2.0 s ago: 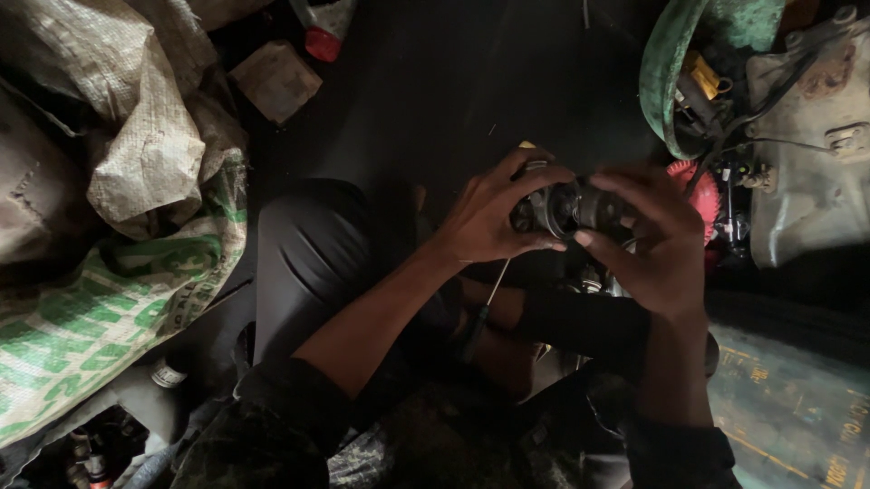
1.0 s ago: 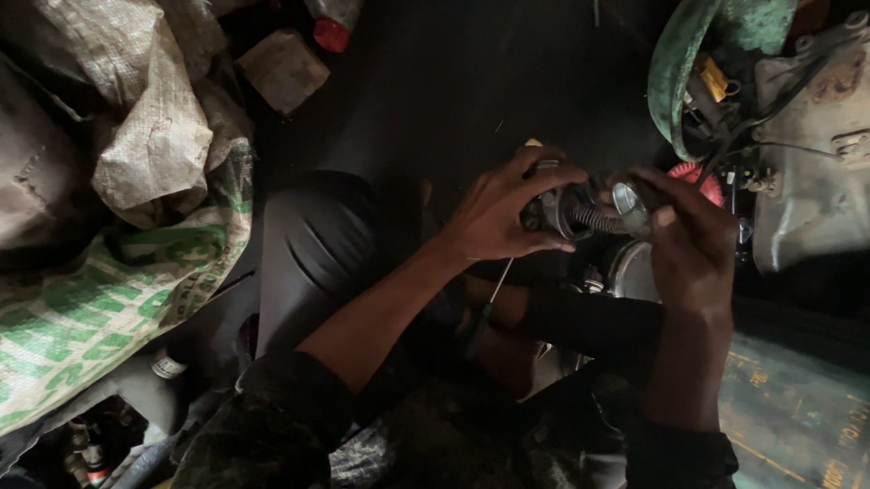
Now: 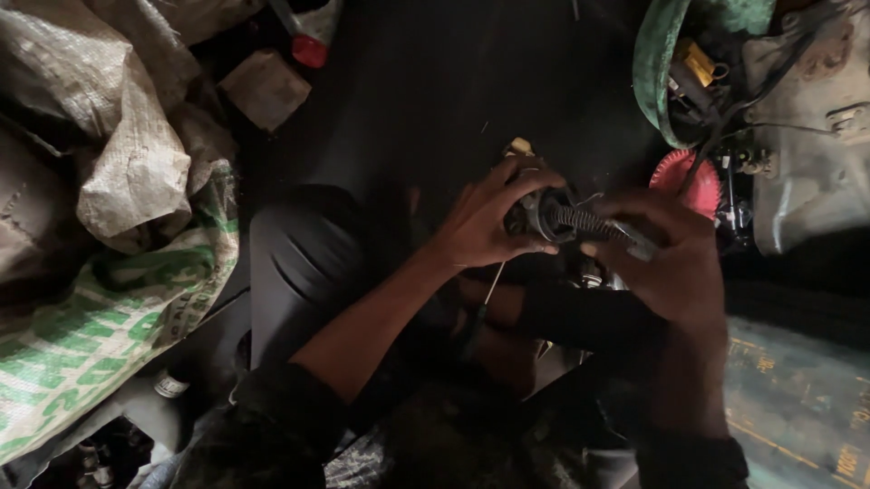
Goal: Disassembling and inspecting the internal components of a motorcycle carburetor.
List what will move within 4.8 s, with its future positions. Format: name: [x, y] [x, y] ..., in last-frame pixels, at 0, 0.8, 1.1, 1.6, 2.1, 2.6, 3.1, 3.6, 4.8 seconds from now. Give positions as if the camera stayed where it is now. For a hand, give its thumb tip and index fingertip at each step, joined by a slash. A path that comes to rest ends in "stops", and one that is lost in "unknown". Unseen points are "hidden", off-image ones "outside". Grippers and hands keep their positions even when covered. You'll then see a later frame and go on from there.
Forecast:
metal carburetor body: [540, 216] [557, 256] [556, 255] [557, 250] [555, 242] [556, 244] stops
round metal carburetor cap: [635, 240] [611, 250] [621, 252] [690, 263] [678, 293] [674, 256] [627, 255] [621, 251] [628, 257]
long coil spring: [585, 221] [582, 248] [583, 248] [614, 251] [611, 216] [607, 237] [584, 244] stops
left hand: [556, 260]/[560, 179] [570, 288]/[581, 228] [571, 283]/[581, 231] [572, 278]/[576, 228] [566, 266]/[570, 218] [566, 278]/[573, 228] [565, 285]/[584, 218] [566, 286]/[586, 220] [569, 286]/[592, 215]
right hand: [595, 240]/[605, 206] [583, 253]/[590, 232] [580, 255]/[601, 230] [641, 294]/[651, 234] [687, 292]/[695, 270] [625, 260]/[657, 198] [584, 250]/[589, 230] [574, 250]/[593, 233] [582, 249]/[595, 233]

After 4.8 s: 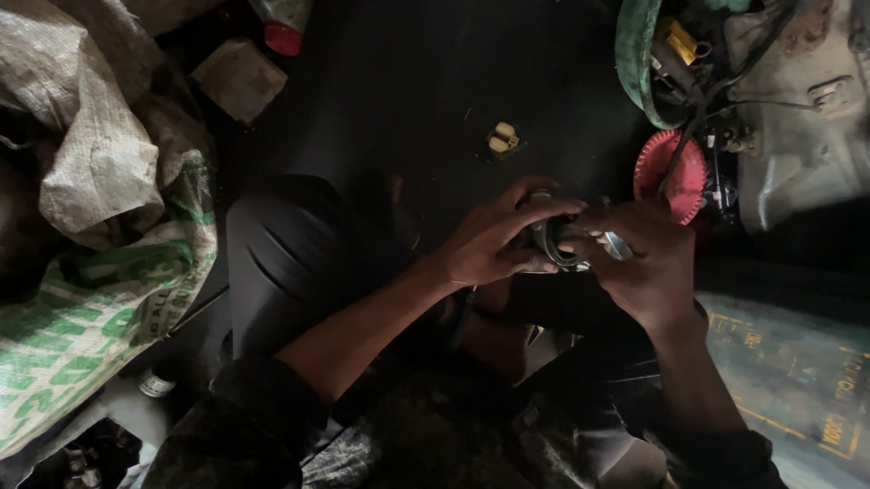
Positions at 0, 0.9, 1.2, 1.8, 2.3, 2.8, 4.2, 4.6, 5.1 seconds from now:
metal carburetor body: [549, 235] [549, 231] [547, 228] [554, 240] [556, 245] [555, 248] [549, 250] [542, 283] [538, 291]
round metal carburetor cap: [616, 244] [612, 248] [611, 250] [605, 247] [609, 249] [616, 255] [603, 263] [585, 295] hidden
left hand: [557, 276]/[578, 203] [559, 269]/[569, 195] [556, 264]/[571, 195] [553, 271]/[579, 222] [556, 275]/[575, 236] [556, 280]/[578, 222] [557, 286]/[568, 217] [550, 315]/[559, 239] [551, 287]/[549, 249]
right hand: [569, 238]/[582, 222] [587, 235]/[575, 223] [579, 236]/[580, 222] [572, 238]/[602, 209] [569, 243]/[592, 215] [574, 242]/[580, 215] [567, 253]/[567, 238] [559, 287]/[558, 278] [568, 289]/[559, 285]

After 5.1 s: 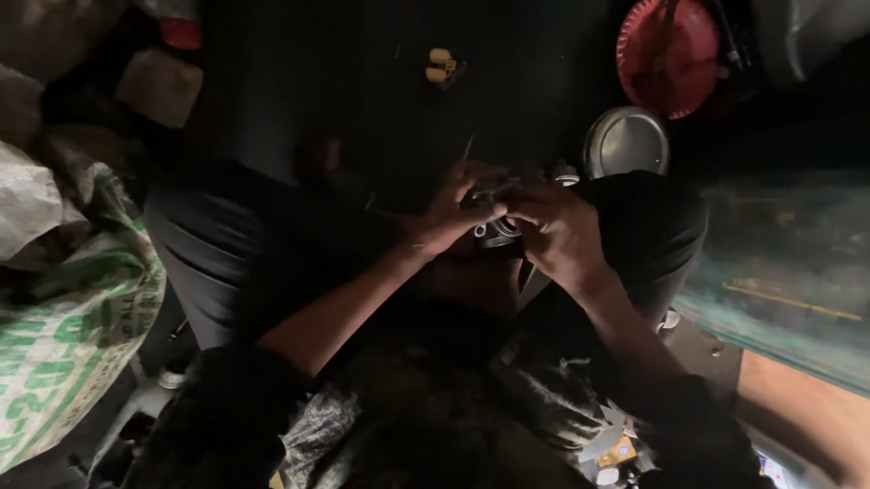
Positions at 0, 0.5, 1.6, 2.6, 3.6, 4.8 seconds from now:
round metal carburetor cap: hidden hidden [568, 232] [539, 210] [535, 212] [606, 215]
long coil spring: hidden hidden [505, 219] [512, 210] [505, 191] [517, 210]
left hand: [501, 212]/[502, 174] [498, 208]/[496, 184] [501, 219]/[493, 189] [500, 212]/[485, 191] [446, 212]/[490, 178] [506, 234]/[504, 207]
right hand: [514, 209]/[501, 206] [510, 205]/[499, 207] [587, 239]/[568, 186] [529, 230]/[537, 189] [522, 231]/[529, 189] [616, 222]/[600, 178]

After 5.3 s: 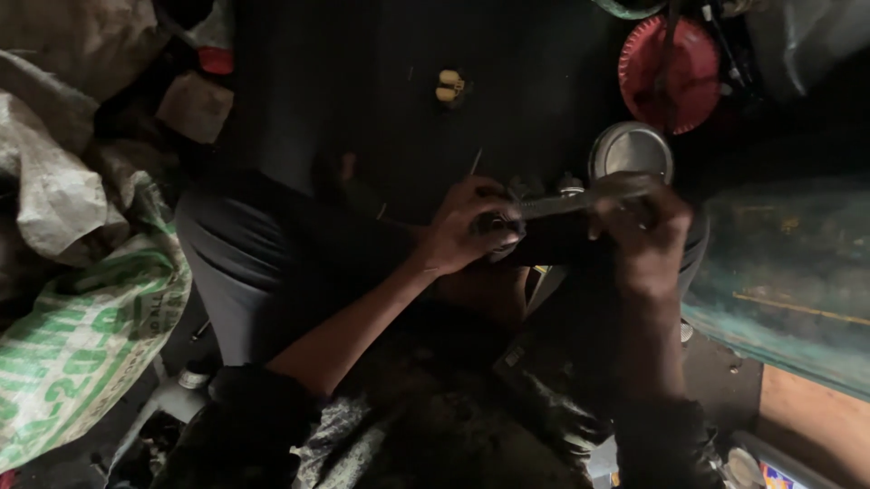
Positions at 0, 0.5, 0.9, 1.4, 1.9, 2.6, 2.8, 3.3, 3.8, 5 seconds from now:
metal carburetor body: [498, 228] [498, 238] [492, 232] [486, 236] [487, 239] [480, 230] [476, 235] [472, 236] [464, 250] [464, 250]
round metal carburetor cap: [633, 212] [578, 228] [567, 215] [548, 214] [580, 206] [534, 177] [521, 194] [496, 185] [483, 198] [482, 195]
long coil spring: [564, 204] [526, 207] [521, 200] [480, 189] [481, 191] [489, 175] [476, 167] [445, 178] [442, 168] [437, 187]
left hand: [516, 242]/[514, 215] [508, 222]/[508, 209] [493, 200]/[498, 185] [498, 210]/[503, 197] [499, 205]/[501, 200] [455, 163]/[484, 171] [458, 174]/[496, 186] [441, 174]/[459, 195] [405, 157]/[414, 162] [464, 195]/[463, 178]
right hand: [588, 206]/[590, 195] [550, 219]/[555, 209] [538, 205]/[541, 197] [514, 208]/[517, 192] [560, 219]/[569, 179] [516, 177]/[516, 169] [515, 174]/[515, 165] [478, 187]/[481, 175] [468, 187]/[464, 180] [481, 172]/[464, 175]

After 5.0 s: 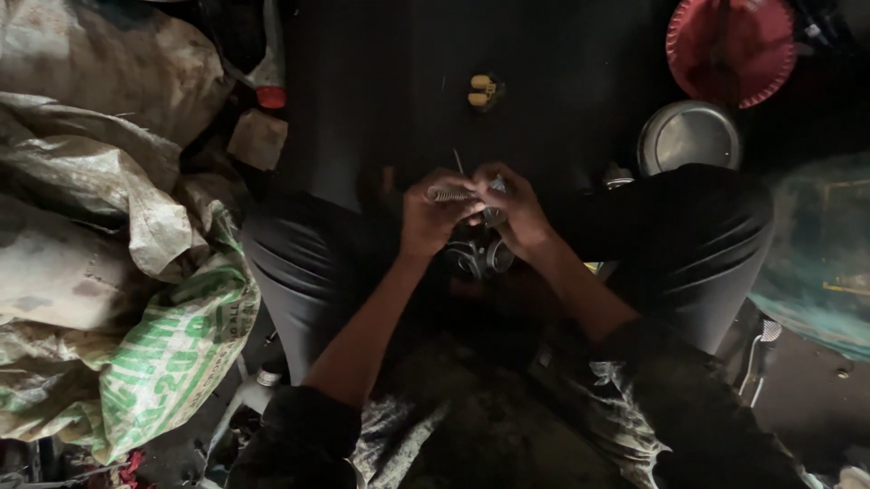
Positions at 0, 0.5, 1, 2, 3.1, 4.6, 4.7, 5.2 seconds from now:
long coil spring: [451, 194] [474, 189] [469, 203] [476, 206] [464, 198] [461, 188] [463, 190] [465, 180]
left hand: [478, 200]/[475, 184] [465, 191]/[466, 177] [467, 197]/[469, 187] [485, 213]/[480, 199] [480, 203]/[468, 199] [450, 188]/[441, 180] [453, 189]/[444, 180] [458, 193]/[454, 175]
right hand: [491, 176]/[477, 181] [487, 194]/[494, 183] [479, 199]/[486, 188] [485, 177]/[483, 182] [489, 184]/[484, 176] [500, 173]/[494, 175] stops

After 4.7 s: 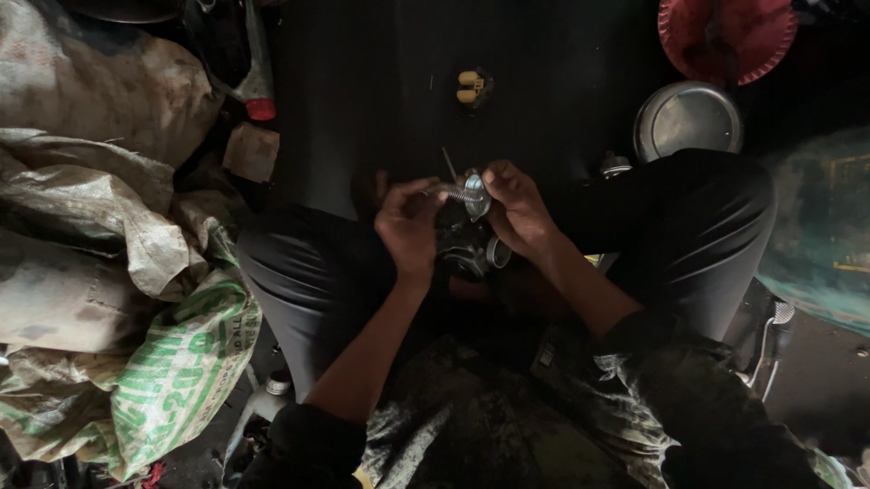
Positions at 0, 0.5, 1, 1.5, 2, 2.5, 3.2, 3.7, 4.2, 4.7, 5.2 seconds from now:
round metal carburetor cap: [476, 194] [474, 194] [474, 197] [475, 196] [476, 195] [476, 195] [488, 192] [484, 200] [472, 198] [465, 197] [456, 193]
long coil spring: [451, 192] [454, 181] [454, 187] [458, 185] [462, 195] [468, 190] [461, 185] [503, 158] [508, 155] [495, 165] [501, 202]
left hand: [442, 191]/[432, 182] [448, 194]/[442, 177] [441, 187]/[445, 177] [449, 192]/[446, 184] [454, 195]/[450, 185] [471, 206]/[464, 197] [460, 198]/[442, 163] [445, 176]/[440, 151] [443, 169]/[470, 184] [430, 168]/[461, 184] [428, 170]/[456, 177]
right hand: [487, 172]/[482, 174] [486, 172]/[479, 171] [485, 173]/[472, 170] [484, 173]/[473, 170] [483, 171]/[470, 169] [481, 170]/[470, 169] [479, 174]/[477, 148] [473, 188]/[463, 171] [477, 167]/[469, 155] [474, 168]/[472, 151] [475, 195]/[477, 184]

